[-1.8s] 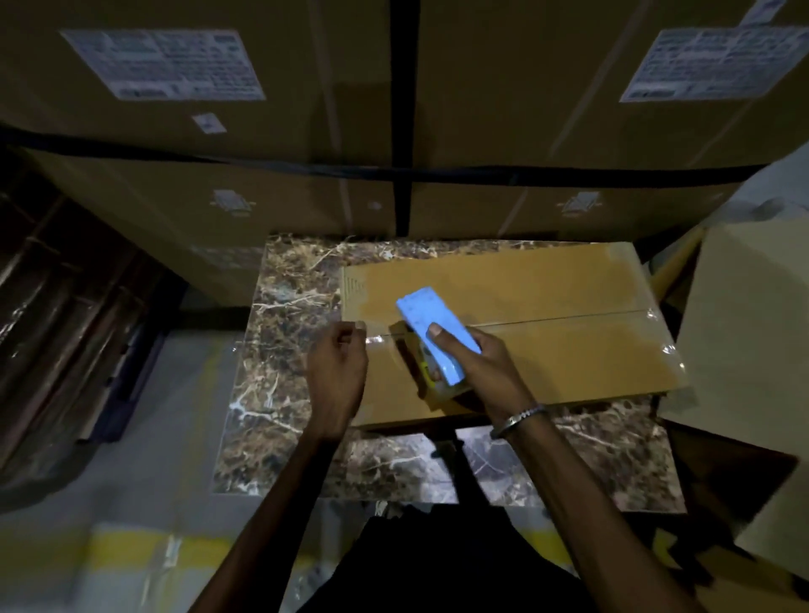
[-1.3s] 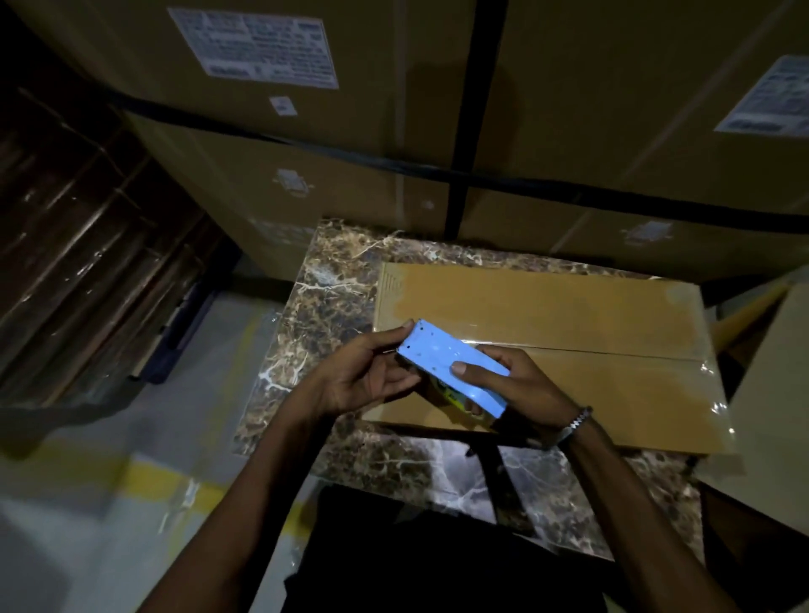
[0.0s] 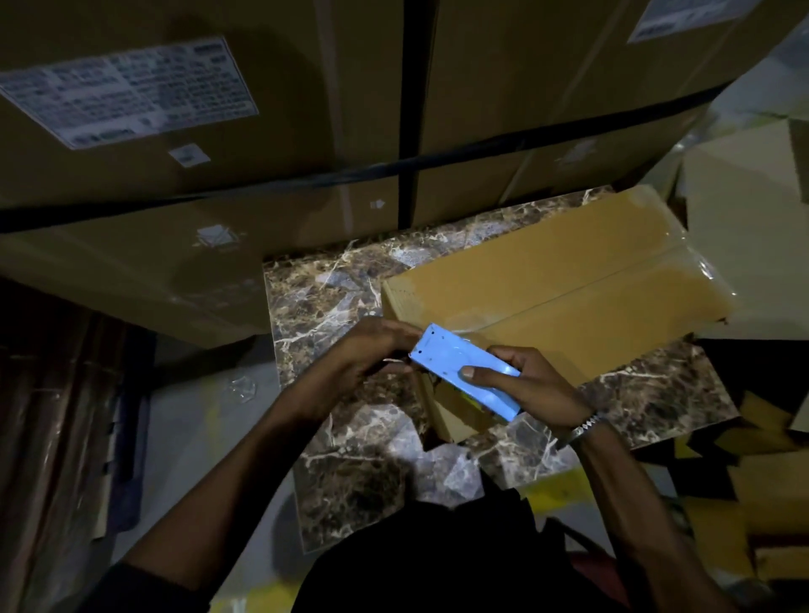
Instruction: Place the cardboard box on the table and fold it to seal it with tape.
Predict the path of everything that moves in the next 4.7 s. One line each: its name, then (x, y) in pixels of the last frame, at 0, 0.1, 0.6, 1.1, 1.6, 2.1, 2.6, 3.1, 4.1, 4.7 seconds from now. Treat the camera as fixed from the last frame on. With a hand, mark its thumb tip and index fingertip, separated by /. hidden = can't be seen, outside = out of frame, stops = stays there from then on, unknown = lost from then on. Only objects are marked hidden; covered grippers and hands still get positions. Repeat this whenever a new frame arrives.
blue tape dispenser: (464, 373) (453, 364) (429, 368) (416, 344) (411, 331) (415, 331) (415, 333) (416, 364) (461, 456) (483, 477)
left hand: (421, 344)/(427, 343) (406, 331)/(415, 331) (373, 275)/(375, 278) (383, 261)/(385, 264) (369, 291)/(373, 279) (374, 290)/(398, 285) (369, 290)/(395, 284) (368, 293)/(392, 281) (389, 315)/(394, 288) (446, 324)/(441, 299)
right hand: (471, 363)/(468, 367) (455, 357)/(454, 362) (425, 368)/(458, 396) (407, 340)/(425, 373) (407, 324)/(440, 354) (408, 322)/(444, 352) (407, 322)/(441, 351) (411, 350)/(451, 377) (458, 444)/(456, 443) (469, 459)/(491, 489)

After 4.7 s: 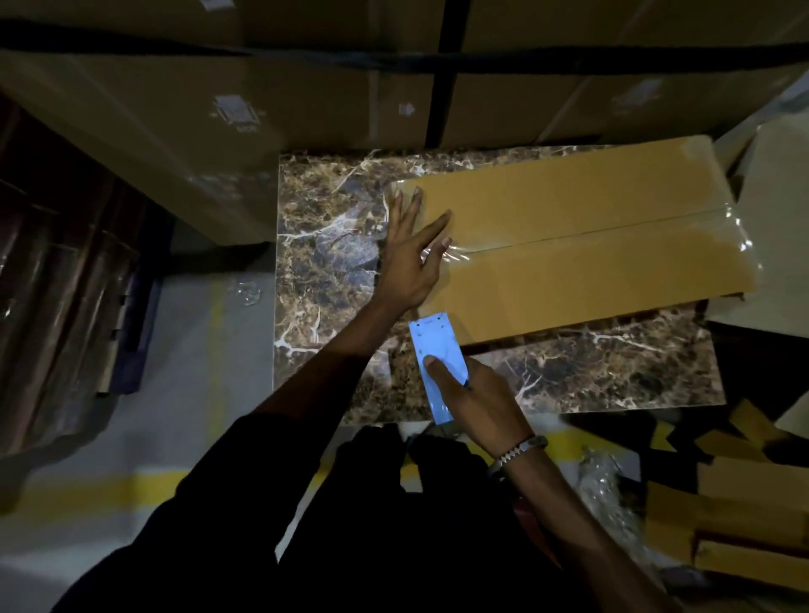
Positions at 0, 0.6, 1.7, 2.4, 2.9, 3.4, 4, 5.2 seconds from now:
blue tape dispenser: (440, 367) (444, 405) (488, 408) (600, 368) (648, 350) (654, 354) stops
left hand: (446, 234)/(446, 210) (445, 236)/(445, 213) (450, 268)/(410, 233) (481, 300)/(432, 259) (486, 293)/(437, 252) (414, 304)/(407, 297) (408, 291)/(410, 287) (449, 251)/(404, 237)
right hand: (434, 359)/(448, 391) (438, 394)/(456, 431) (478, 393)/(481, 422) (593, 357)/(591, 387) (635, 365)/(645, 379) (425, 301)/(419, 274) (383, 208)/(385, 178) (511, 257)/(517, 216)

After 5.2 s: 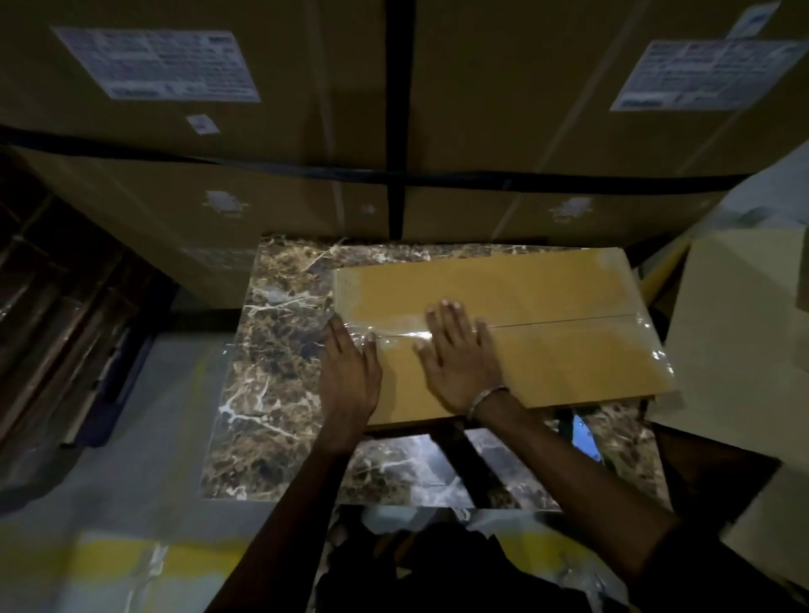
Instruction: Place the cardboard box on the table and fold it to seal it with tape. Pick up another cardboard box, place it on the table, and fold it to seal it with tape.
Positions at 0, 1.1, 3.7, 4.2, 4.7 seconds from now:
narrow brown cardboard box: (499, 331) (484, 327) hidden (180, 428) (180, 428)
right hand: (427, 345)/(438, 308) (641, 305)/(636, 300) unknown

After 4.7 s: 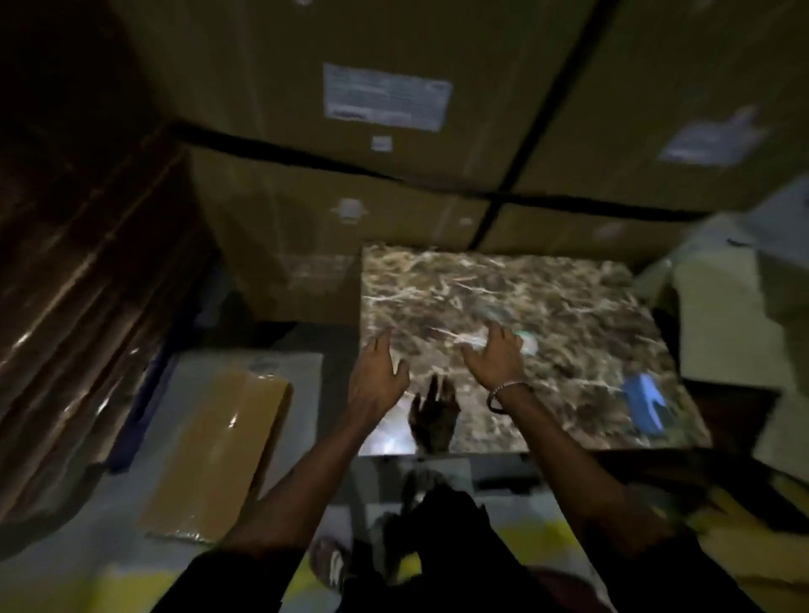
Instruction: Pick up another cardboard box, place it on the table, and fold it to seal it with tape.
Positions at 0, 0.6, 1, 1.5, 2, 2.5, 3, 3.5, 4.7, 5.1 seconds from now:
wide brown cardboard box: (746, 322) (746, 322) (746, 322) (788, 357) (798, 364) (713, 337) (615, 339) (509, 325) (521, 326) (533, 325)
left hand: (403, 363)/(386, 330) (589, 393)/(574, 355) (718, 382)/(689, 360) (806, 364)/(757, 339) (781, 336)/(772, 327) (710, 281)/(714, 269) (619, 263)/(617, 250) (462, 248)/(480, 217) (456, 392)/(420, 430) unknown
right hand: (460, 341)/(485, 332) (687, 399)/(699, 397) (772, 382)/(775, 384) outside outside outside (746, 392)/(739, 395) (600, 394)/(601, 399) unknown

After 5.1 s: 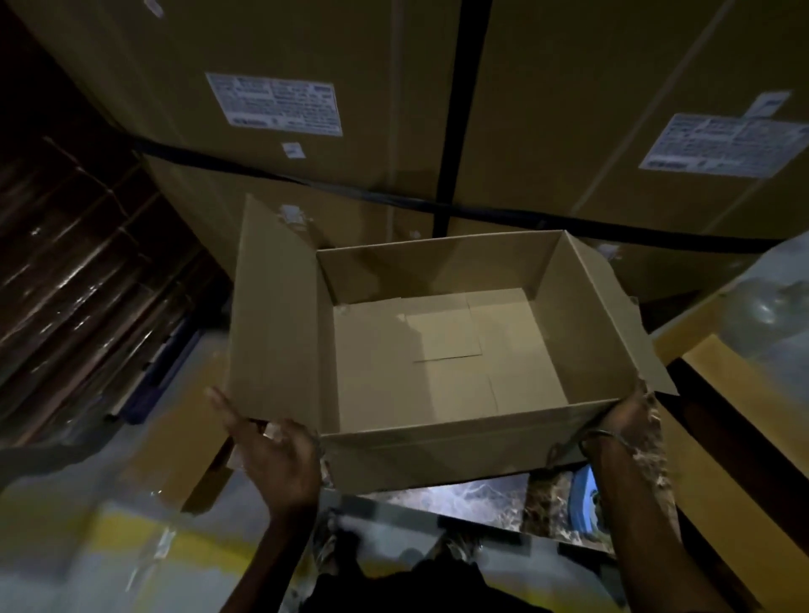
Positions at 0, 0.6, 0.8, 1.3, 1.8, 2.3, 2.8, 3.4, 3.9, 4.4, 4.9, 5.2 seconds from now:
wide brown cardboard box: (459, 362) (476, 363) (466, 361) (457, 361) (458, 368) (452, 345) (453, 345) (458, 343) (446, 390) (434, 415) (435, 438) (432, 434)

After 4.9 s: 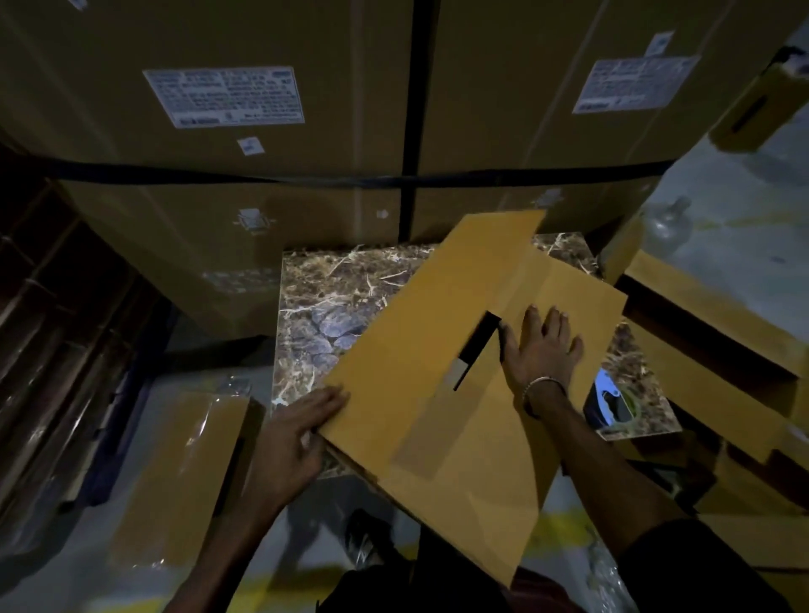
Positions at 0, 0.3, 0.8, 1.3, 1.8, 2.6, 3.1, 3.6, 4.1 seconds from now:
blue tape dispenser: (611, 402) (611, 402) (611, 402) (611, 402) (611, 402) (631, 361) (600, 292) (540, 278) (506, 242)
wide brown cardboard box: (470, 386) (467, 383) (458, 333) (466, 319) (487, 306) (481, 317) stops
left hand: (315, 434)/(343, 392) (352, 435)/(355, 397) (365, 365)/(335, 319) (427, 387)/(367, 353) (538, 330)/(523, 310) (544, 347)/(542, 336) (564, 246)/(573, 270) (501, 257)/(506, 261) (491, 229)/(496, 234)
right hand: (510, 323)/(535, 313) (542, 344)/(584, 347) (512, 308)/(570, 296) (516, 282)/(555, 256) (616, 343)/(621, 364) (623, 360)/(626, 371) (596, 297)/(599, 305) (548, 277)/(534, 292) (512, 232)/(527, 262)

